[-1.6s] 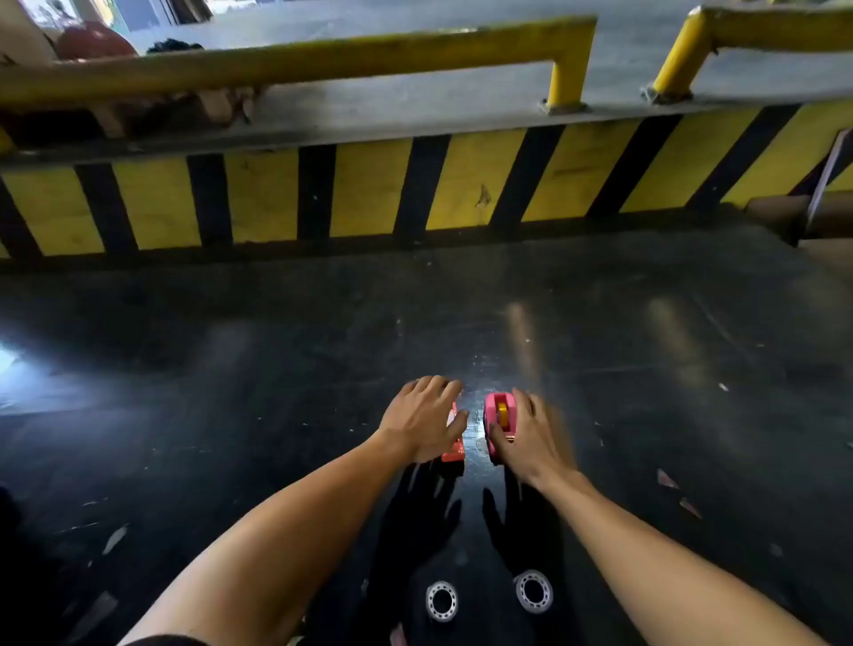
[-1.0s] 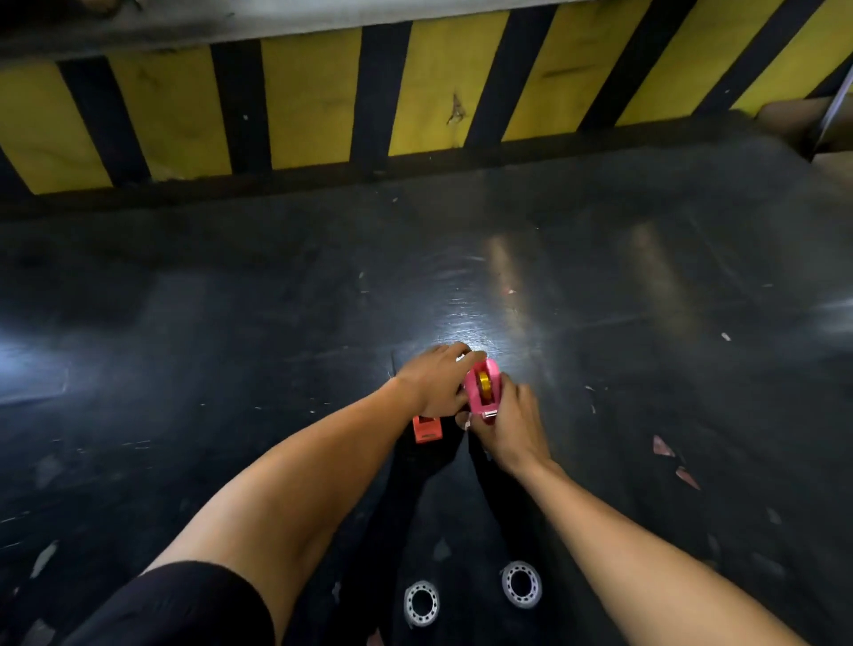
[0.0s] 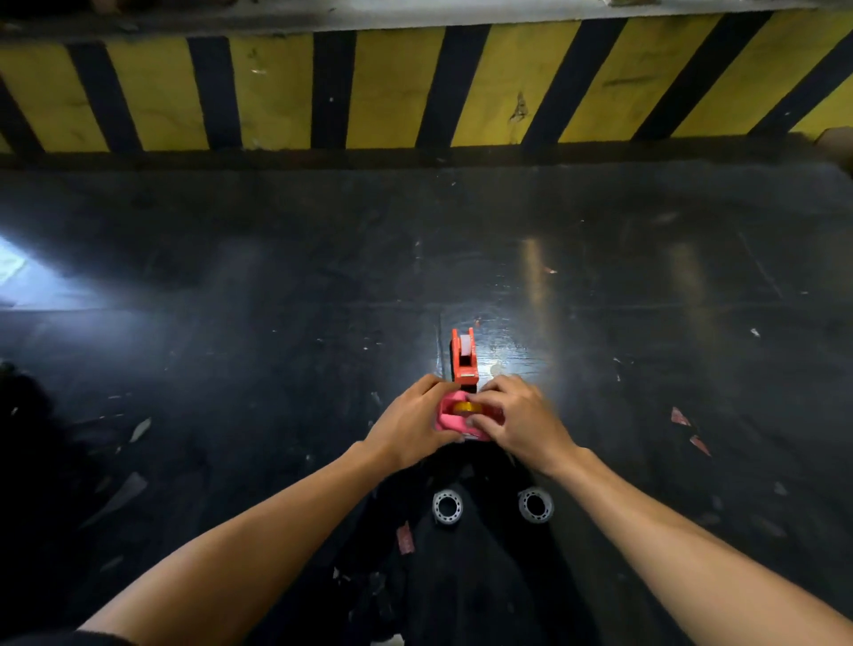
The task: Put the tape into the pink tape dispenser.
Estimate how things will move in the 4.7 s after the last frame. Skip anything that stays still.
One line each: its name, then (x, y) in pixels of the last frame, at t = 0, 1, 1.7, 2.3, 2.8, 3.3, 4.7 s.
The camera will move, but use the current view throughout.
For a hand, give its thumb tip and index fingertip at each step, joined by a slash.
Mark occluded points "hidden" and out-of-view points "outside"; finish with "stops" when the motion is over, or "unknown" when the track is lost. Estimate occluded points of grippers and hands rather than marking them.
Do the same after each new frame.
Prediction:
pink tape dispenser: (460, 417) (453, 448) (467, 479) stops
yellow tape roll: (465, 408) (464, 419) (482, 422) (561, 465) stops
clear tape roll: (536, 505) (536, 505) (536, 505) (536, 505) (528, 500) (485, 444) (472, 450)
small clear plastic spool: hidden hidden (474, 425) (439, 435) (439, 438) (459, 445) (463, 450)
left hand: (466, 433)/(461, 386) (454, 460)/(444, 403) (476, 435)/(469, 421) (440, 447)/(453, 426) (446, 440)/(443, 426) (469, 451)/(464, 435) (469, 459)/(463, 437)
right hand: (469, 417)/(465, 396) (464, 421)/(467, 415) (487, 425)/(484, 427) (566, 482)/(563, 473) (513, 514)/(525, 481) (485, 460)/(485, 430) (474, 458)/(475, 435)

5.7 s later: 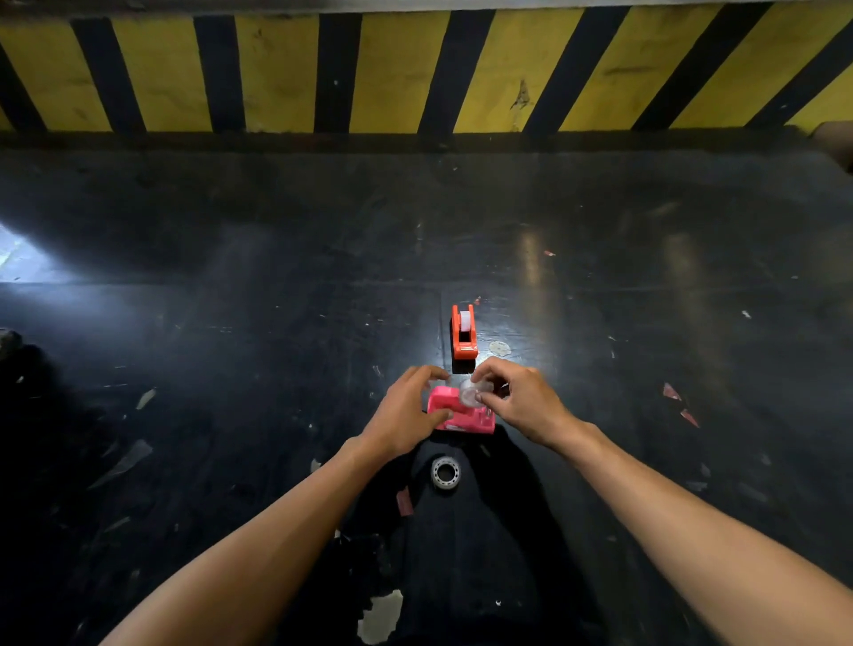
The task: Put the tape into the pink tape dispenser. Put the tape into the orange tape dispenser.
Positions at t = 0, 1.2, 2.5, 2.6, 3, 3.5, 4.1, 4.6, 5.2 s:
pink tape dispenser: (461, 412) (460, 410) (462, 412) (464, 413) (458, 408) (508, 376) (524, 325) (525, 336) (525, 336)
orange tape dispenser: (464, 332) (464, 332) (464, 332) (464, 332) (464, 332) (464, 332) (464, 332) (464, 333) (462, 380)
clear tape roll: (473, 393) (455, 401) (457, 404) (458, 404) (456, 403) (513, 374) (526, 325) stops
white tape roll: (465, 321) (465, 321) (465, 321) (465, 321) (465, 321) (465, 321) (465, 321) (464, 319) (460, 362)
left hand: (452, 414)/(448, 379) (458, 407)/(458, 394) (459, 411)/(454, 395) (458, 411)/(456, 395) (411, 410)/(407, 370) (405, 410)/(388, 376) (405, 412)/(389, 377) (453, 343)/(458, 327) (445, 373)/(438, 371)
right hand: (478, 398)/(475, 385) (471, 396)/(477, 404) (490, 409)/(499, 425) (491, 411)/(509, 424) (461, 418)/(469, 374) (496, 392)/(521, 377) (501, 330)/(544, 326) (477, 326)/(472, 321) (466, 371)/(468, 359)

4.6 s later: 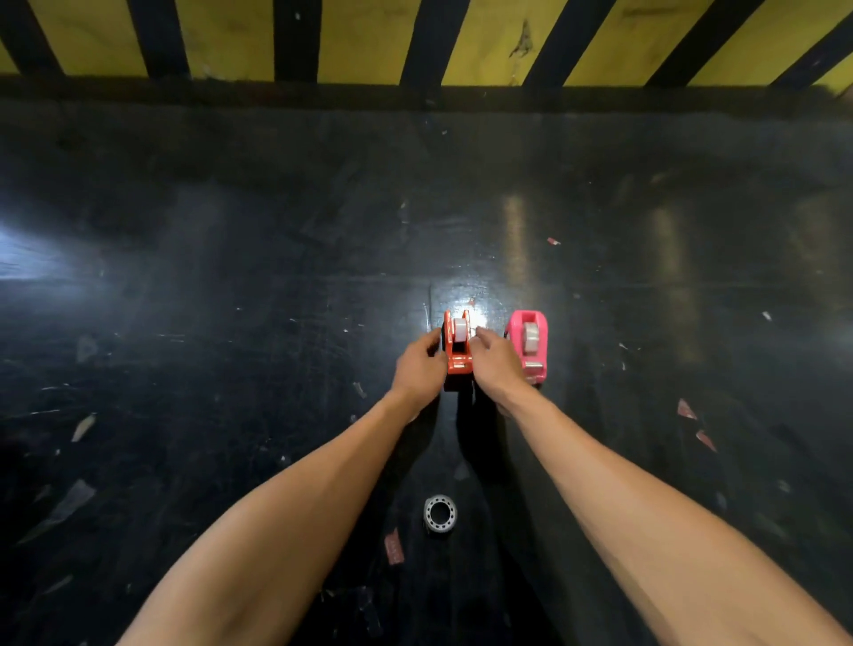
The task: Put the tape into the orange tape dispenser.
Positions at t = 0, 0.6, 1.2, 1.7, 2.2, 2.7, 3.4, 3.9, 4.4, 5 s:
orange tape dispenser: (458, 344) (458, 410) (473, 439) (472, 438) (496, 441) (491, 453) (464, 484) stops
orange dispenser side cover: hidden (434, 430) (390, 455) (390, 468) (389, 485) (388, 506) (388, 506) (388, 506) (388, 506) (395, 494)
clear tape roll: (440, 513) (440, 513) (440, 513) (440, 513) (440, 513) (445, 512) (439, 469) (437, 465) (448, 467) (466, 458)
white tape roll: (460, 330) (457, 393) (465, 423) (442, 421) (436, 441) (430, 451) stops
left hand: (447, 357)/(452, 335) (439, 402)/(430, 397) (406, 431)/(383, 418) (444, 418)/(439, 404) (434, 439)/(443, 417) (452, 530)/(439, 486) (450, 486)/(443, 423) (445, 485)/(440, 448) (448, 487)/(443, 453) (399, 456)/(415, 423)
right hand: (475, 339)/(469, 330) (464, 402)/(465, 384) (473, 432)/(470, 409) (473, 433)/(470, 408) (496, 437)/(495, 414) (494, 451)/(492, 427) (467, 488)/(460, 457) (470, 481)/(460, 448) (466, 483)/(459, 450) (476, 485)/(464, 444)

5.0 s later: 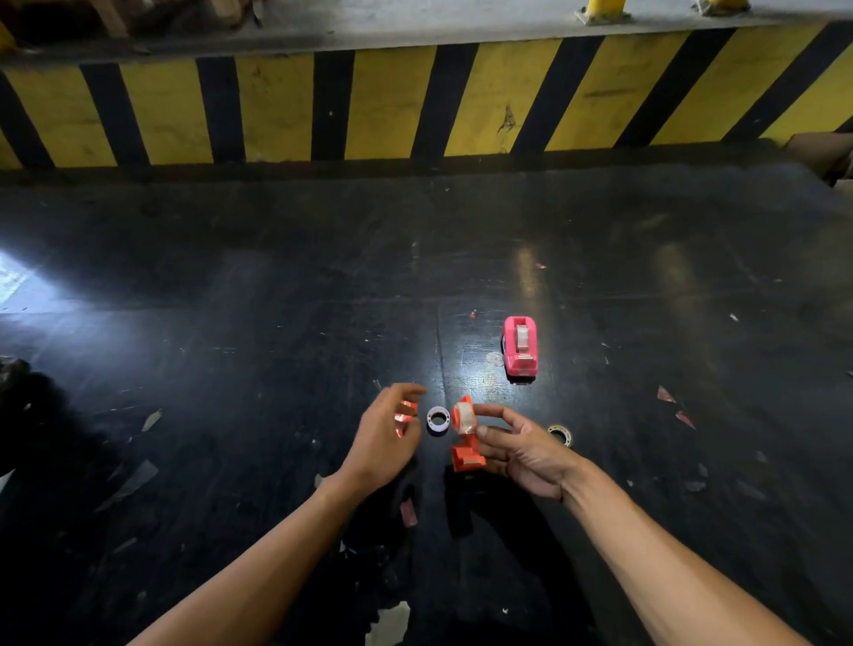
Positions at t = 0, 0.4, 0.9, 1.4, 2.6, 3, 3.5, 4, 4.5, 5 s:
orange tape dispenser: (467, 437) (473, 428) (466, 434) (457, 436) (450, 470) (444, 478) (447, 478) (454, 474) (452, 474) (442, 480)
orange dispenser side cover: (405, 414) (408, 401) (441, 429) (440, 433) hidden hidden hidden hidden hidden hidden
clear tape roll: (465, 417) (472, 409) (465, 415) (461, 416) (442, 462) (440, 473) stops
left hand: (411, 422)/(423, 392) (409, 406)/(409, 381) (451, 423)/(449, 391) (445, 414)/(447, 390) (440, 482)/(433, 429) (450, 485)/(445, 455) (447, 485)/(444, 454) (446, 484)/(443, 453) (444, 485)/(443, 453) (383, 449)/(370, 410)
right hand: (473, 434)/(464, 411) (481, 426)/(475, 405) (471, 435)/(468, 400) (466, 435)/(461, 399) (480, 477)/(460, 441) (454, 463)/(465, 466) (460, 457)/(467, 467) (496, 458)/(504, 465) (494, 469)/(494, 471) (444, 502)/(440, 444)

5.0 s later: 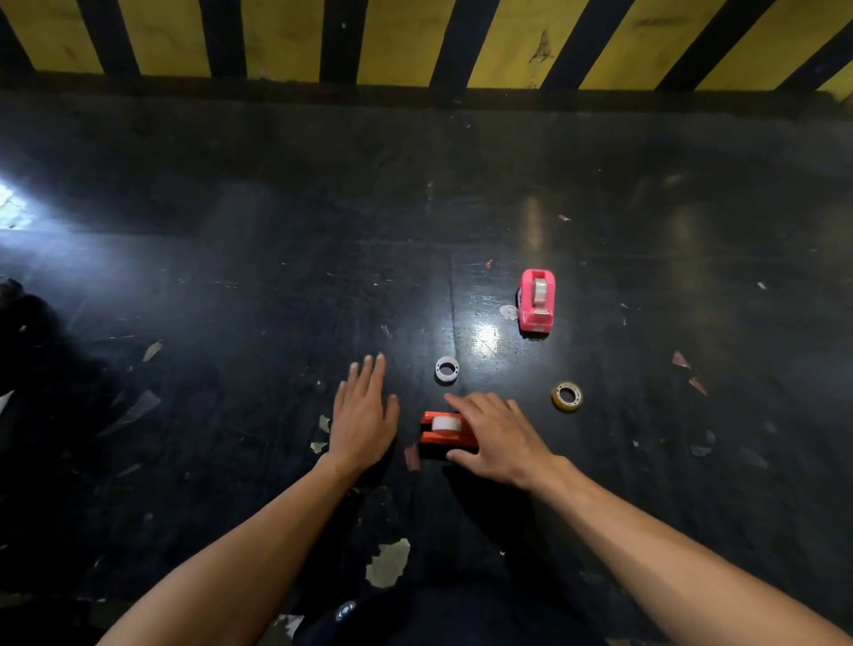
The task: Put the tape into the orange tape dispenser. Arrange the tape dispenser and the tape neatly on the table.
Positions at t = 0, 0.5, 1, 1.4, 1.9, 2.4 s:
orange tape dispenser: (449, 429) (493, 327) (480, 291) stops
yellow tape roll: (568, 396) hidden hidden hidden (499, 378) (427, 297)
clear tape roll: (446, 424) (499, 315) (483, 283) stops
white tape roll: (446, 369) (446, 369) (446, 369) (446, 369) (432, 360) (396, 303)
left hand: (389, 395)/(378, 356) (389, 392)/(372, 357) (389, 393)/(371, 358) (399, 392)/(384, 357) (436, 370)/(437, 347) (402, 309)/(396, 293)
right hand: (450, 451)/(448, 395) (472, 327)/(503, 318) (461, 296)/(500, 283) (504, 350)/(518, 328) (497, 388)/(501, 373) (442, 303)/(436, 296)

